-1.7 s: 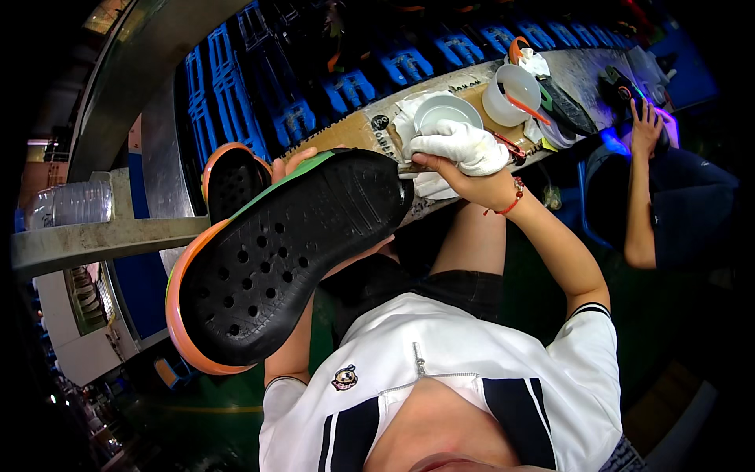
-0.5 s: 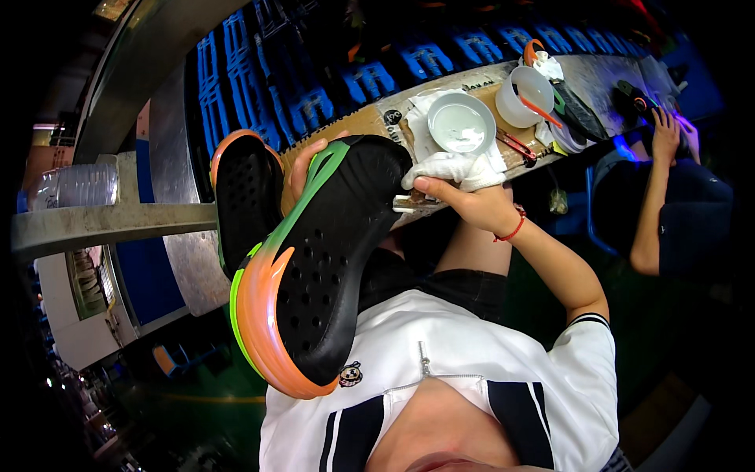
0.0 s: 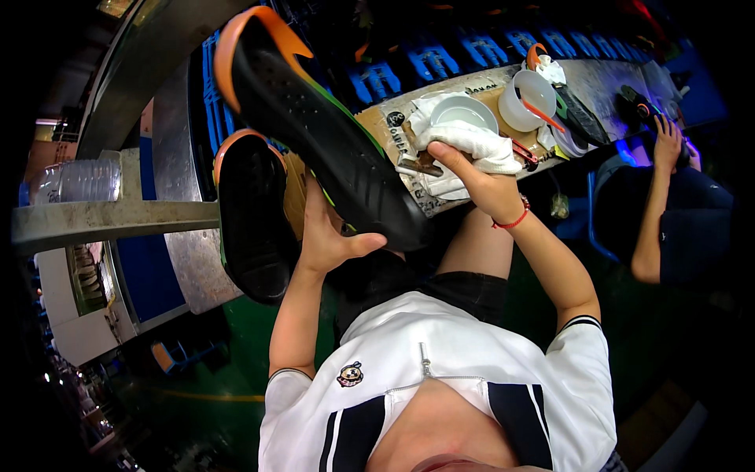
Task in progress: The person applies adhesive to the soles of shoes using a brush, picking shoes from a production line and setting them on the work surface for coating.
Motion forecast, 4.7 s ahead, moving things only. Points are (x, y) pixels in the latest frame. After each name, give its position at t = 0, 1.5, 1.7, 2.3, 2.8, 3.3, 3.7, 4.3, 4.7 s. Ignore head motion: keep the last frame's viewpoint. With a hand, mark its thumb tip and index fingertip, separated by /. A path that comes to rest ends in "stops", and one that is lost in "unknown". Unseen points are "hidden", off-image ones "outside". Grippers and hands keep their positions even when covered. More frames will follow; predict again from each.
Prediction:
black shoe sole with orange and green trim: (321, 136) (261, 173) (268, 150) hidden hidden hidden hidden hidden hidden
black shoe sole with orange and green trim: (255, 215) (255, 215) (255, 215) (255, 215) (252, 220) (335, 157) (340, 152) (293, 157) (327, 144)
white cloth: (472, 145) (458, 189) (482, 202) (521, 184) (490, 187) (488, 188) (491, 124) (490, 116) (471, 174)
small metal-handled adhesive brush: (419, 166) (416, 205) (427, 220) (473, 199) (446, 206) (444, 204) (438, 205) (427, 207) (417, 210)
left hand: (389, 239)/(347, 156) (356, 221)/(304, 165) (335, 222)/(293, 145) (162, 64)/(196, 20) (247, 253)/(235, 227) (319, 190)/(305, 158) (299, 156)/(292, 153) (278, 231)/(308, 160) (354, 238)/(303, 139)
right hand: (432, 155)/(423, 146) (423, 203)/(407, 153) (440, 213)/(425, 170) (492, 185)/(485, 175) (459, 195)/(454, 186) (457, 192)/(454, 186) (458, 128)/(455, 121) (454, 127)/(449, 121) (430, 196)/(422, 189)

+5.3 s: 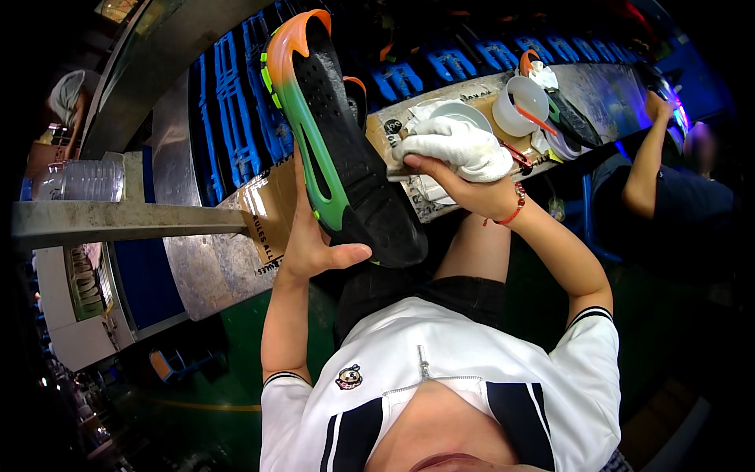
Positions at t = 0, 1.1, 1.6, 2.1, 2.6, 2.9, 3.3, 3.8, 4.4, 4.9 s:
black shoe sole with orange and green trim: (342, 153) (276, 164) (320, 279) (323, 283) (289, 183) (280, 186) (254, 182) (266, 192) (279, 184) (292, 177)
white cloth: (460, 146) (461, 158) (444, 168) (441, 179) (424, 171) (412, 182) (420, 213) (468, 192) (465, 199) (471, 194)
small metal-handled adhesive brush: (401, 171) (422, 195) (399, 212) (395, 222) hidden hidden hidden hidden hidden hidden
left hand: (363, 251)/(313, 148) (383, 260)/(349, 193) (275, 223)/(306, 175) (281, 221)/(301, 183) (275, 274)/(302, 189) (264, 263)/(290, 188) (284, 229)/(271, 181) (282, 246)/(306, 193) (292, 243)/(315, 185) (319, 243)/(305, 168)
right hand: (413, 166)/(408, 156) (426, 183)/(424, 178) (405, 189)/(394, 184) (400, 201)/(391, 196) (396, 192)/(358, 158) (382, 208)/(341, 176) (395, 229)/(356, 205) (440, 197)/(427, 187) (437, 206)/(425, 197) (443, 204)/(433, 196)

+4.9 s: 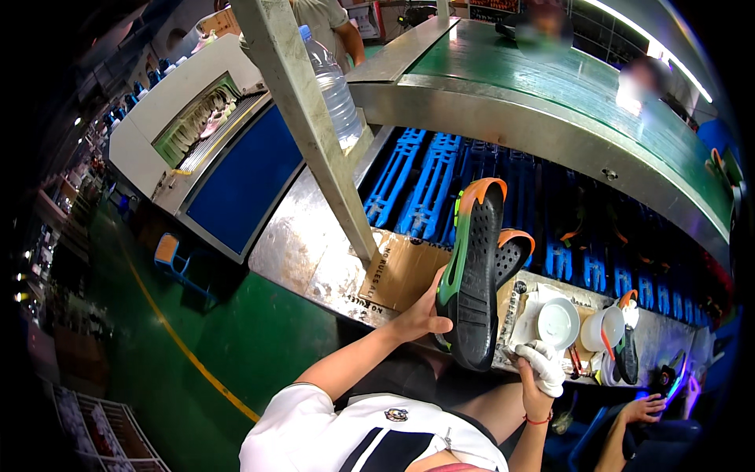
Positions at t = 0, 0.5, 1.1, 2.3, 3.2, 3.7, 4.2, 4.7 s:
black shoe sole with orange and green trim: (473, 274) (450, 263) (446, 271) (467, 263) (435, 258) (395, 329) (402, 342) (437, 270)
white cloth: (544, 366) (553, 359) (571, 325) (549, 341) (548, 335) (539, 338) (529, 344) (550, 335)
small metal-handled adhesive brush: hidden hidden (545, 318) (512, 337) (510, 337) (498, 341) (490, 348) (518, 329)
left hand: (450, 326)/(463, 268) (440, 315)/(454, 275) (442, 327)/(452, 283) (459, 343)/(469, 278) (452, 358)/(465, 308) (427, 273)/(471, 276) (423, 286)/(463, 287) (410, 309)/(453, 267)
right hand: (522, 361)/(522, 351) (535, 352)/(538, 342) (550, 316)/(551, 310) (521, 336)/(520, 328) (521, 330)/(517, 326) (513, 332)/(506, 327) (502, 338)/(498, 335) (520, 333)/(530, 302)

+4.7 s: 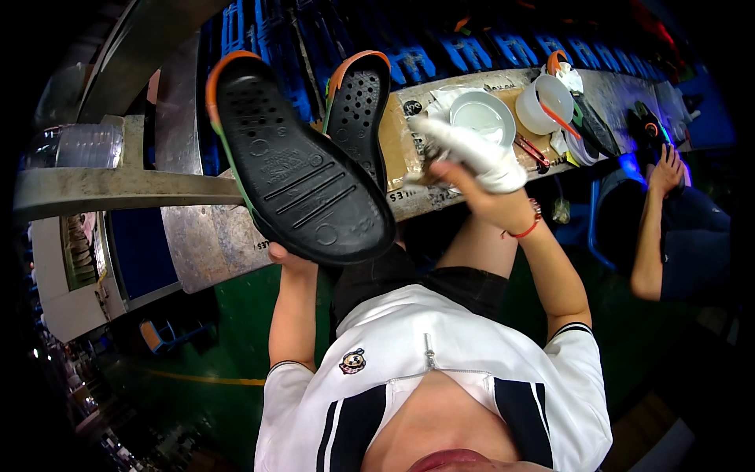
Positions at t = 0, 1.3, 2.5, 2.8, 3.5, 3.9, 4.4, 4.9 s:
black shoe sole with orange and green trim: (295, 165) (297, 103) hidden hidden hidden hidden hidden hidden
black shoe sole with orange and green trim: (357, 124) (357, 124) (357, 124) (357, 124) (357, 124) (357, 124) (356, 133) (341, 144)
white cloth: (474, 153) (511, 195) (466, 220) (460, 218) (480, 228) (496, 213) (514, 119) (504, 113)
small metal-handled adhesive brush: (425, 169) (464, 192) (425, 223) (420, 220) (441, 230) hidden hidden hidden
left hand: (272, 248)/(304, 152) (207, 149)/(240, 68) (328, 212)/(307, 196) (330, 215)/(310, 199) (328, 209)/(315, 195) (296, 209)/(288, 198) (321, 125)/(310, 129) (304, 209)/(338, 159)
right hand: (433, 172)/(417, 127) (474, 193)/(474, 150) (439, 219)/(430, 206) (438, 218)/(427, 205) (458, 225)/(451, 212) (471, 204)/(462, 191) (481, 118)/(478, 110) (471, 115)/(466, 110)

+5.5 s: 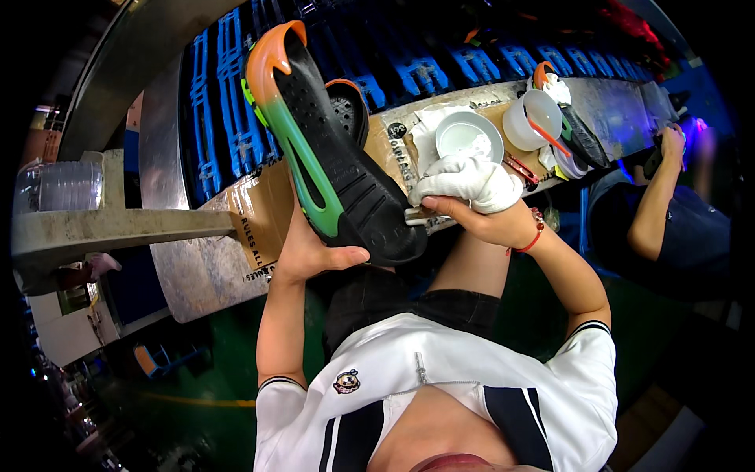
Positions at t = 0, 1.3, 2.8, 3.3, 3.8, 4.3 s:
black shoe sole with orange and green trim: (330, 153) (297, 164) (265, 193) (263, 200) stops
white cloth: (470, 183) (460, 177) (478, 195) (463, 221) (431, 235) (426, 238)
small metal-handled adhesive brush: (421, 214) (418, 214) (425, 218) (425, 237) (395, 252) (392, 259)
left hand: (362, 255)/(335, 164) (374, 268)/(317, 185) (331, 275)/(276, 212) (234, 226)/(272, 197) (245, 238)/(275, 209) (251, 242)/(272, 214)
right hand: (434, 201)/(424, 196) (426, 200)/(421, 197) (442, 204)/(430, 190) (431, 220)/(426, 221) (404, 239)/(399, 241) (403, 243)/(396, 245)

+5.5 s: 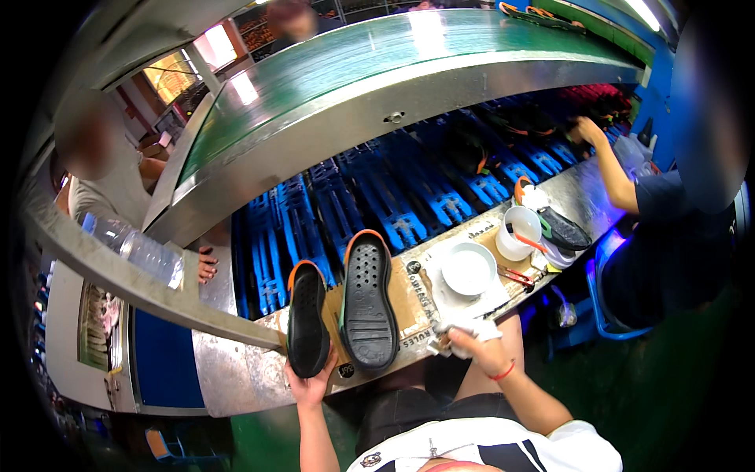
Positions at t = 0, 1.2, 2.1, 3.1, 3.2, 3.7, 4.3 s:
black shoe sole with orange and green trim: (308, 319) (303, 337) stops
white cloth: (470, 330) (450, 357) (457, 357) (455, 351) (454, 352) stops
small metal-handled adhesive brush: (440, 345) (426, 374) (431, 372) (429, 367) (428, 368) (425, 368) (422, 369)
right hand: (451, 334)/(443, 326) (434, 361)/(425, 360) (440, 361)/(431, 358) (437, 354)/(429, 351) (436, 354)/(428, 354) (433, 356)/(425, 356) (431, 356)/(423, 358)

